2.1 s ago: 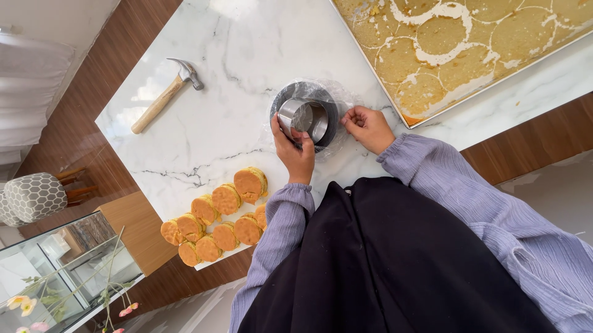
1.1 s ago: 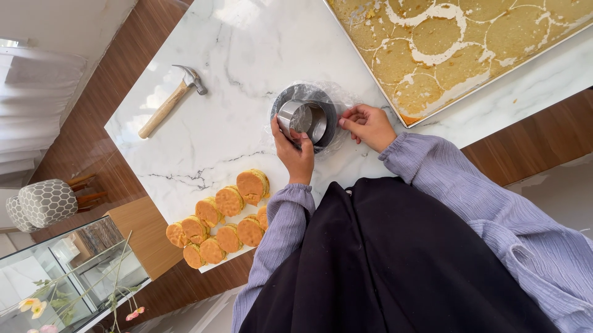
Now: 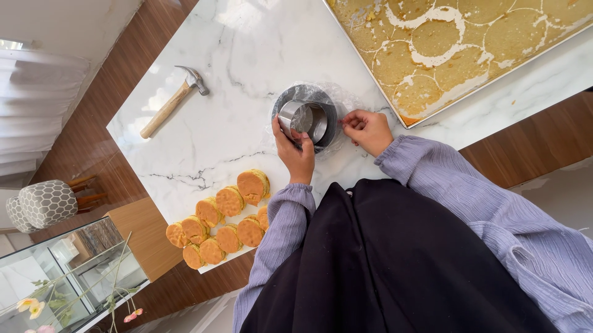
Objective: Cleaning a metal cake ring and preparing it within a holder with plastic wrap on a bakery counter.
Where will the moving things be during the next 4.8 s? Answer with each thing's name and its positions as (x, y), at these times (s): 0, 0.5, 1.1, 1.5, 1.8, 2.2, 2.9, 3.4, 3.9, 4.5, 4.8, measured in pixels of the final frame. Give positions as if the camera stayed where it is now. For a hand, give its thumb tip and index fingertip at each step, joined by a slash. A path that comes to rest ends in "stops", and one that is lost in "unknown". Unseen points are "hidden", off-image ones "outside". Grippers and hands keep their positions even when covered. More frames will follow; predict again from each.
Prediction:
right hand: (344, 126)/(343, 124) (342, 126)/(342, 122) (345, 130)/(348, 126) (369, 139)/(374, 131) (450, 149)/(447, 142) (473, 137)/(472, 127) (344, 121)/(341, 111) (345, 115)/(343, 109) (346, 113)/(344, 109) (344, 113)/(342, 112) (344, 116)/(344, 113)

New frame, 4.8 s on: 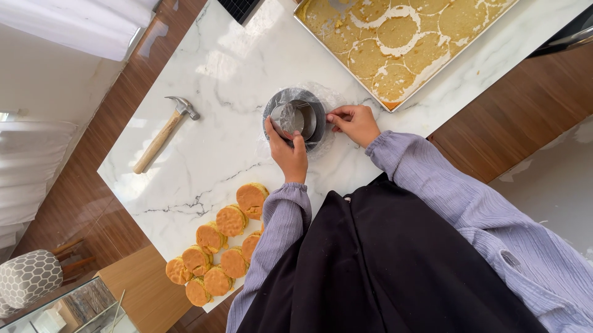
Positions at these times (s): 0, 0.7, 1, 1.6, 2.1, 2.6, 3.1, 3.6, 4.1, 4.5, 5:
right hand: (329, 117)/(328, 116) (328, 116)/(327, 116) (332, 118)/(328, 116) (329, 123)/(333, 120) (330, 120)/(329, 116) (377, 124)/(378, 121) (422, 115)/(424, 114) (334, 112)/(332, 104) (329, 115)/(325, 103) stops

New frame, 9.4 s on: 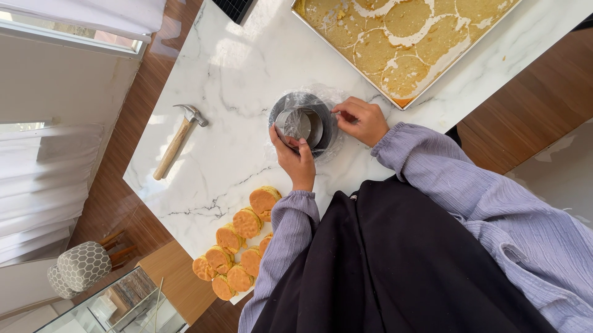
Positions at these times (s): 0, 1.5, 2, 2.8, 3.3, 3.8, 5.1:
left hand: (301, 140)/(271, 123) (302, 141)/(273, 124) (302, 140)/(273, 123) (302, 140)/(272, 123) (302, 139)/(273, 123) (303, 138)/(274, 121) (323, 124)/(321, 109)

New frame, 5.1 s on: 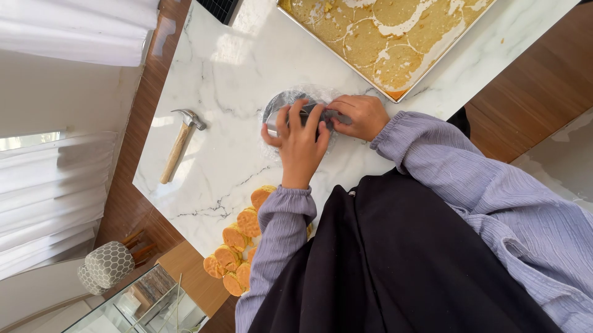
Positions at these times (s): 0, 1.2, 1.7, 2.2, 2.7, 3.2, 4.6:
left hand: (318, 123)/(314, 108) (323, 114)/(328, 110) (324, 113)/(328, 110) (325, 113)/(328, 110) (324, 110)/(326, 108) (325, 113)/(328, 113) (326, 117)/(327, 115)

